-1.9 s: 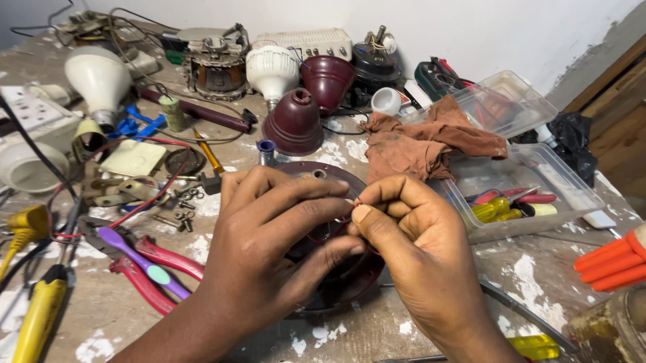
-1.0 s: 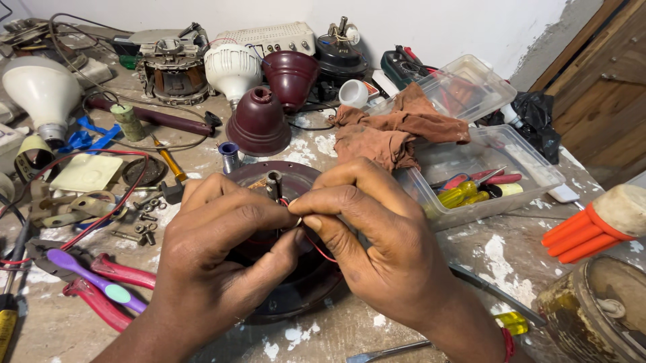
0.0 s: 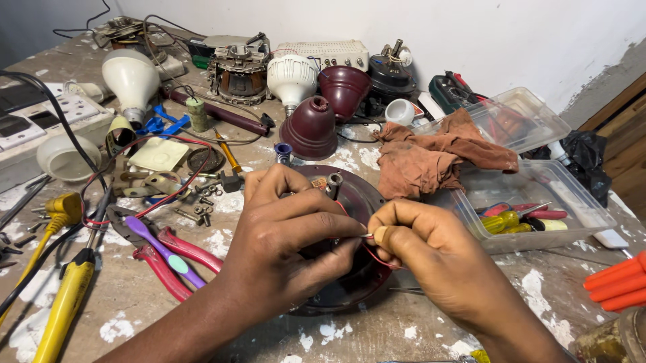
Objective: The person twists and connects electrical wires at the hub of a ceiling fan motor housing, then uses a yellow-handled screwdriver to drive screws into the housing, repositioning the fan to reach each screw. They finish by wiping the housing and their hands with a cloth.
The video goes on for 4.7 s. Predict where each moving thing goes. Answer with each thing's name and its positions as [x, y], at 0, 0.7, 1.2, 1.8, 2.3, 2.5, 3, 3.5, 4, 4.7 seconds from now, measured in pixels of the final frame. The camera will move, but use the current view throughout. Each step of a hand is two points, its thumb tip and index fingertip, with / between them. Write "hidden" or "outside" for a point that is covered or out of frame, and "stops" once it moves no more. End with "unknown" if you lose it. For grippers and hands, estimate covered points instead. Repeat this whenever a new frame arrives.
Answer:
thin red and white motor wires: [366, 238] [366, 236] [379, 249] [365, 235] [372, 234] [378, 237] [374, 237] [367, 227] [368, 230] [381, 238]
left hand: [348, 253]/[352, 231] [354, 252]/[354, 228] [361, 263]/[366, 240] [355, 248]/[353, 227] [357, 250]/[357, 230] [360, 254]/[362, 232] [357, 252]/[360, 227] [356, 241]/[349, 230] [358, 243]/[353, 231] [360, 252]/[363, 233]
right hand: [379, 233]/[369, 242] [383, 237]/[388, 227] [394, 233]/[393, 251] [380, 237]/[384, 221] [387, 233]/[393, 224] [392, 235]/[390, 238] [389, 240]/[387, 230] [389, 230]/[396, 216] [382, 230]/[395, 219] [400, 232]/[393, 245]

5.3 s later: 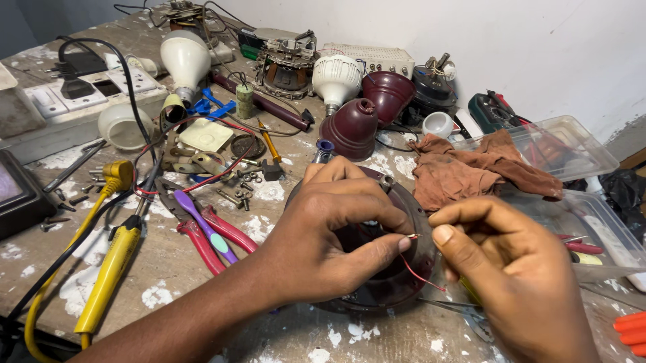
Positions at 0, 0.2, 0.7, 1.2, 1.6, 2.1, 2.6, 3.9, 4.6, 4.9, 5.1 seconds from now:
thin red and white motor wires: [410, 240] [411, 236] [410, 237] [411, 256] [403, 236] [402, 240] [407, 257] [394, 220] [387, 221] [383, 224] [379, 229]
left hand: [400, 248]/[401, 232] [397, 245]/[396, 232] [401, 246]/[400, 231] [377, 248]/[405, 240] [391, 239]/[394, 227] [393, 248]/[394, 234] [399, 262]/[397, 245] [378, 222]/[380, 212] [371, 206]/[369, 198] [367, 211]/[362, 205] [369, 221]/[362, 218]
right hand: [440, 238]/[439, 221] [430, 246]/[433, 228] [418, 237]/[431, 230] [424, 257]/[420, 261] [448, 233]/[449, 217] [408, 240]/[426, 232] [421, 246]/[415, 264] [408, 230]/[405, 224] [400, 239]/[395, 226] [398, 229]/[394, 216] [387, 231]/[386, 219]

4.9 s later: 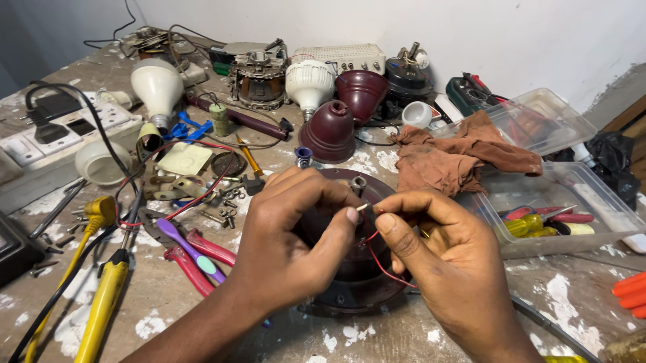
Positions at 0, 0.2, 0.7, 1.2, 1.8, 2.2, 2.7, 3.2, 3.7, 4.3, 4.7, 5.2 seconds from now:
thin red and white motor wires: [368, 224] [363, 230] [358, 223] [363, 226] [359, 233] [365, 228] [355, 217] [355, 226] [366, 222] [371, 219] [376, 223] [372, 225]
left hand: [349, 214]/[343, 209] [352, 224]/[344, 222] [347, 217]/[339, 217] [349, 229]/[344, 227] [322, 184]/[324, 189] [357, 230]/[349, 221] [342, 209]/[343, 215] [343, 223]/[343, 218] [355, 222]/[352, 218] [359, 217]/[359, 209] [365, 226]/[368, 216] [359, 221]/[351, 208]
right hand: [385, 226]/[380, 214] [371, 231]/[369, 219] [366, 229]/[367, 223] [372, 227]/[373, 221] [374, 226]/[374, 226] [376, 225]/[375, 217] [352, 237]/[356, 213] [361, 224]/[366, 217] [375, 220]/[381, 213] [385, 220]/[388, 213] [388, 221]/[389, 207] [386, 221]/[379, 210]

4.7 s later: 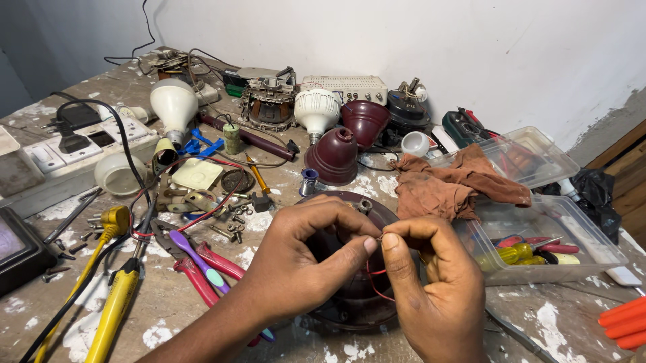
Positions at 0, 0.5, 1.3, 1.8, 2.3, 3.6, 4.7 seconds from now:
left hand: [368, 246]/[371, 237] [362, 241]/[356, 228] [362, 237]/[353, 227] [364, 236]/[355, 226] [345, 214]/[340, 213] [323, 207]/[322, 201] [305, 191]/[308, 192]
right hand: [389, 242]/[389, 229] [386, 243]/[379, 232] [390, 237]/[392, 227] [387, 245]/[387, 236] [391, 255]/[390, 251] [416, 229]/[413, 212] [440, 217]/[439, 214]

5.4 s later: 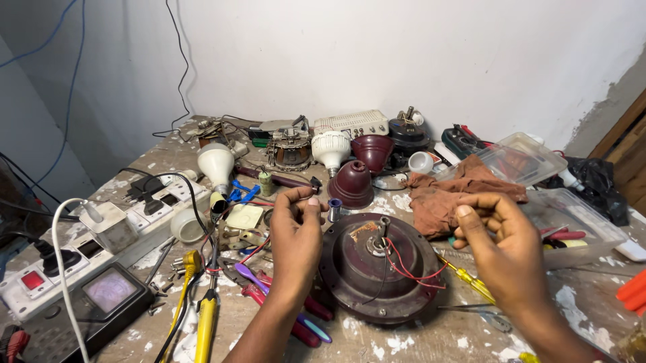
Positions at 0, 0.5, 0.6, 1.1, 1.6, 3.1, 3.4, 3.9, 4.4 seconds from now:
orange-brown cloth: [454, 192] [454, 192] [459, 187] [460, 192] [450, 196] [444, 190] [450, 200] [458, 211] [451, 217]
left hand: [312, 200]/[311, 192] [330, 207]/[322, 203] [334, 210]/[326, 206] [353, 229]/[347, 213] [351, 238]/[354, 224] [342, 239]/[359, 223] [344, 241]/[363, 223] [342, 240]/[364, 222] [347, 243]/[360, 223]
right hand: [462, 212]/[460, 207] [437, 215]/[438, 191] [435, 235]/[434, 201] [402, 218]/[396, 204] [412, 269]/[398, 254] [405, 233]/[378, 250] [435, 253]/[408, 242] [433, 301]/[396, 276] [390, 279]/[376, 252]

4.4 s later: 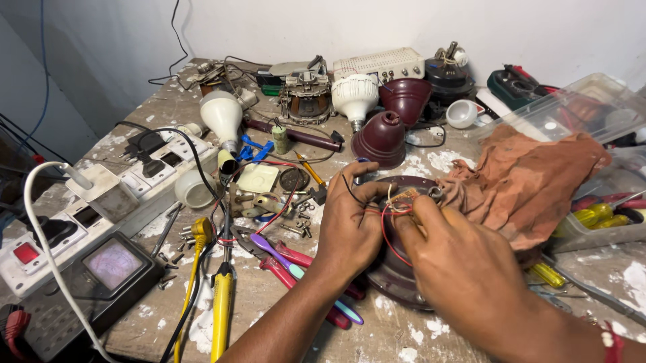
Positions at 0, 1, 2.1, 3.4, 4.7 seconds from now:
maroon ceiling fan motor housing: [409, 242] [427, 242] [412, 246] [400, 235] [411, 237]
orange-brown cloth: [517, 188] [528, 175] [531, 181] [520, 179] [491, 176]
left hand: [373, 209]/[389, 187] [396, 203]/[396, 185] [370, 206]/[388, 185] [356, 204]/[378, 184] [370, 200]/[385, 185]
right hand: [423, 251]/[407, 221] [415, 200]/[401, 194] [420, 243]/[400, 223] [447, 222]/[443, 212] [522, 183]/[535, 159]

